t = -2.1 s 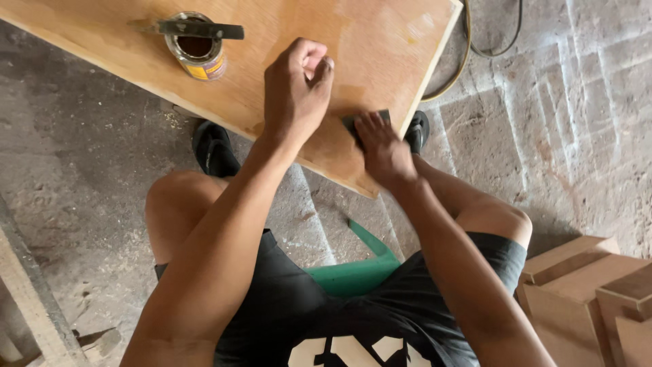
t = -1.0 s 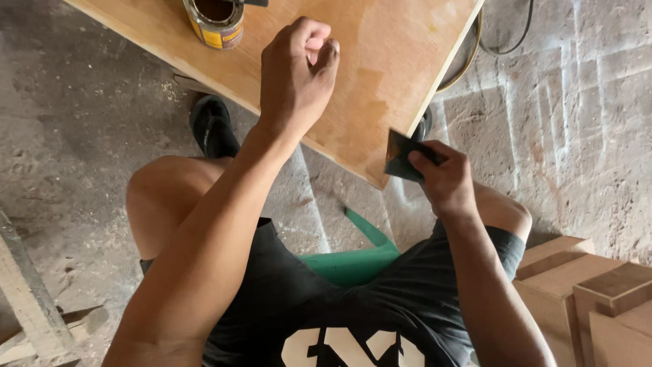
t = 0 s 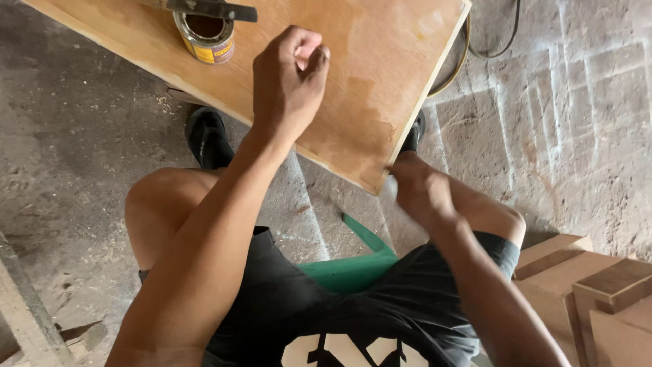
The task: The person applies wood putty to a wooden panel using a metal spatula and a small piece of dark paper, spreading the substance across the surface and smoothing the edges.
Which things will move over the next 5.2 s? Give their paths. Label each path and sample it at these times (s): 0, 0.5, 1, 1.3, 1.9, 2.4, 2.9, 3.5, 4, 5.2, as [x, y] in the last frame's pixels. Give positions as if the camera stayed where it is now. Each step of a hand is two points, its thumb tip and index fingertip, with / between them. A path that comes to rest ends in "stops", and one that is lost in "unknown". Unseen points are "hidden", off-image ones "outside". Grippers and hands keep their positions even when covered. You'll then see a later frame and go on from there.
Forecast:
dark square scraper sheet: [390, 169] [366, 179] [359, 200] [379, 153] [354, 169] [373, 98] outside outside outside outside
narrow metal spatula: [209, 8] [209, 8] [209, 8] [209, 8] [209, 8] [209, 8] [210, 11] [180, 19] [229, 27] [226, 20]
left hand: [326, 51]/[319, 47] [325, 55]/[315, 49] [328, 58]/[319, 55] [333, 62]/[323, 56] [330, 55]/[318, 49] [359, 104]/[352, 103] outside outside [172, 4]/[182, 8] outside
right hand: [401, 183]/[386, 171] [386, 172]/[374, 165] [376, 206]/[367, 195] [388, 163]/[379, 154] [369, 183]/[358, 178] [378, 97]/[385, 83] [264, 13]/outside [267, 8]/[269, 10] [310, 4]/[311, 13] [287, 43]/[271, 22]

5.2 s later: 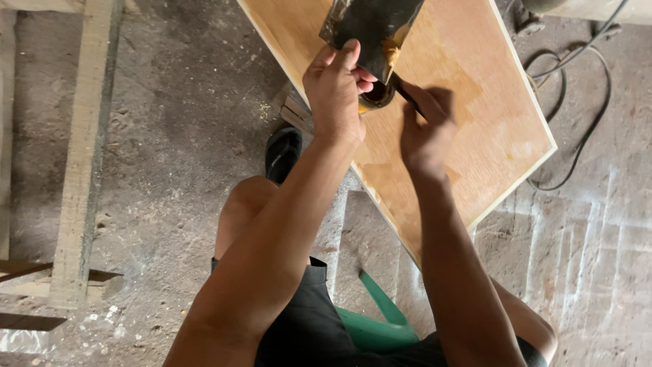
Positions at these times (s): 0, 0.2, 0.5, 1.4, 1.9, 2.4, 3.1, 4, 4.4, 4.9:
dark square scraper sheet: [373, 29] [407, 58] [490, 207] [442, 214] [444, 196] [447, 229] [457, 186] [426, 232] [455, 169] [479, 173]
narrow metal spatula: [405, 92] [404, 78] stops
left hand: [356, 43]/[361, 53] [383, 43]/[390, 48] [475, 191]/[468, 191] [398, 212]/[392, 219] [399, 212]/[396, 217] [399, 210]/[393, 217] [401, 217]/[398, 219] [399, 218]/[397, 223] [393, 205]/[386, 213] [399, 206]/[380, 198]
right hand: [406, 109]/[403, 91] [469, 97]/[447, 84] [510, 206]/[508, 176] [450, 226]/[446, 206] [451, 205]/[441, 196] [453, 232]/[442, 221] [458, 204]/[456, 190] [442, 235]/[430, 220] [451, 184]/[454, 167] [459, 179]/[460, 164]

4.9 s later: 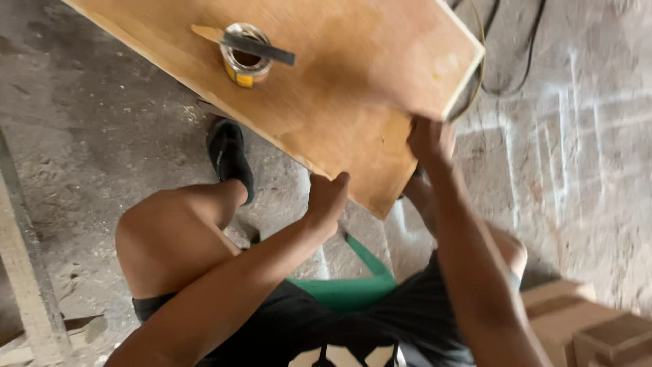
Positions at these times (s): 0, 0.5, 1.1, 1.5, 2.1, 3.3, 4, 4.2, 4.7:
dark square scraper sheet: [416, 122] [396, 128] [368, 140] [372, 129] [375, 122] [383, 105] [351, 116] [329, 218] [386, 161]
left hand: [346, 179]/[330, 176] [352, 134]/[347, 125] [313, 87]/[310, 79] [310, 83]/[313, 83] [303, 82]/[309, 88] [321, 74]/[326, 79] [337, 75]/[340, 78] [337, 72]/[341, 78] [335, 81]/[339, 87]
right hand: [399, 134]/[397, 119] [397, 135]/[392, 129] [373, 151]/[371, 135] [384, 133]/[380, 129] [379, 122]/[375, 118] [391, 117]/[378, 109] [351, 129]/[347, 126] [347, 212]/[331, 202] [390, 175]/[387, 160]

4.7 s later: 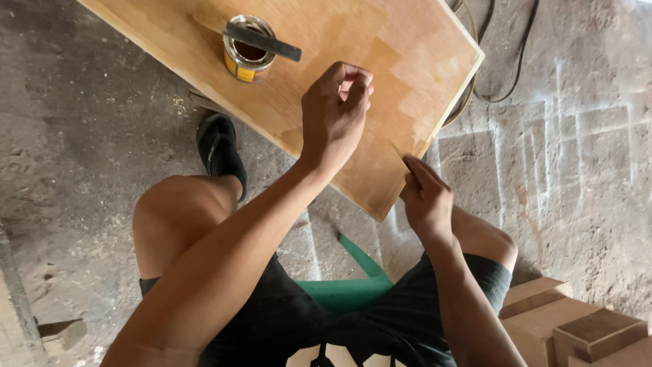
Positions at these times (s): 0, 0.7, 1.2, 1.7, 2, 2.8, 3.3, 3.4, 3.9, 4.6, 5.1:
dark square scraper sheet: [404, 160] [361, 159] [389, 252] [400, 272] [396, 267] [432, 224] [436, 219] [435, 228] [462, 117] [438, 76] [384, 123]
wooden panel: [311, 76] [311, 76] [311, 76] [311, 76] [311, 76] [311, 76] [311, 76] [311, 76] outside [292, 74] [265, 20]
left hand: [366, 75]/[369, 82] [364, 70]/[365, 76] [322, 159]/[316, 170] [336, 241]/[331, 237] [335, 228]/[331, 225] [314, 187]/[311, 186] [327, 178]/[326, 178] [324, 181]/[322, 179] [225, 140]/[233, 141] [266, 248]/[263, 244] [173, 132]/[184, 132]
right hand: [408, 175]/[405, 159] [374, 175]/[367, 165] [394, 260]/[395, 252] [405, 279]/[405, 270] [405, 272]/[406, 264] [436, 231]/[438, 219] [443, 231]/[445, 216] [445, 234]/[447, 221] [503, 103]/[484, 114] [455, 65]/[448, 56] [402, 114]/[399, 106]

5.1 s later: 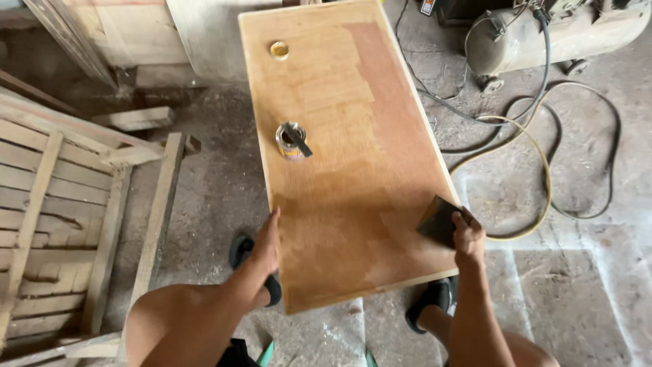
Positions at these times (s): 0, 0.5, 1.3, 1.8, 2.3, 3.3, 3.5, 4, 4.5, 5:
dark square scraper sheet: [439, 221] [430, 216] [241, 139] [227, 139] [226, 140] [249, 140] [252, 138] [241, 143] [276, 145] [387, 245]
narrow metal spatula: [295, 138] [295, 138] [293, 99] [292, 103] [299, 114] [295, 110] [264, 142] [266, 151] hidden hidden
wooden panel: [346, 148] [333, 156] [345, 194] stops
left hand: [278, 208]/[285, 212] [279, 185]/[261, 176] [227, 146]/[232, 150] [223, 147]/[225, 157] [222, 148]/[224, 159] [246, 148]/[248, 156] [247, 148]/[251, 153] [234, 151]/[236, 153] [262, 139]/[261, 156] [344, 233]/[341, 224]
right hand: [454, 214]/[455, 208] [442, 216]/[442, 223] [312, 107]/[325, 101] [320, 92]/[321, 96] [318, 110]/[327, 105] [330, 110]/[329, 112] [300, 141]/[299, 138] [303, 163]/[295, 152] [314, 103]/[325, 109] [393, 241]/[405, 239]

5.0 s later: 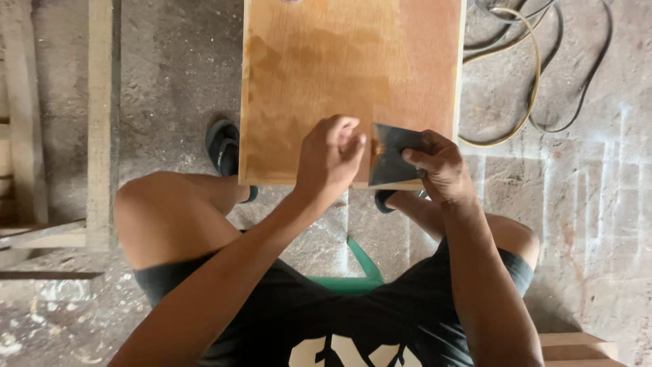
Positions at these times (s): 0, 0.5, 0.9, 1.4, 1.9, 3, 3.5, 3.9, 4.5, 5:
dark square scraper sheet: [396, 155] [359, 135] [374, 131] [349, 189] [350, 174] [375, 94] [394, 146] [295, 181] [284, 176] [248, 184]
left hand: [360, 137]/[354, 128] [312, 186]/[315, 183] [318, 187]/[314, 185] [318, 181]/[315, 180] [317, 175]/[315, 185] [329, 183]/[321, 183] [331, 177]/[327, 183] [220, 96]/[202, 90] [243, 89]/[231, 111] [248, 78]/[231, 105]
right hand: [405, 151]/[416, 151] [367, 149]/[358, 132] [377, 149]/[363, 132] [360, 183]/[342, 175] [349, 178]/[343, 174] [379, 121]/[375, 110] [381, 197]/[380, 164] [311, 193]/[296, 182] [301, 184]/[279, 179] [260, 191]/[244, 175]

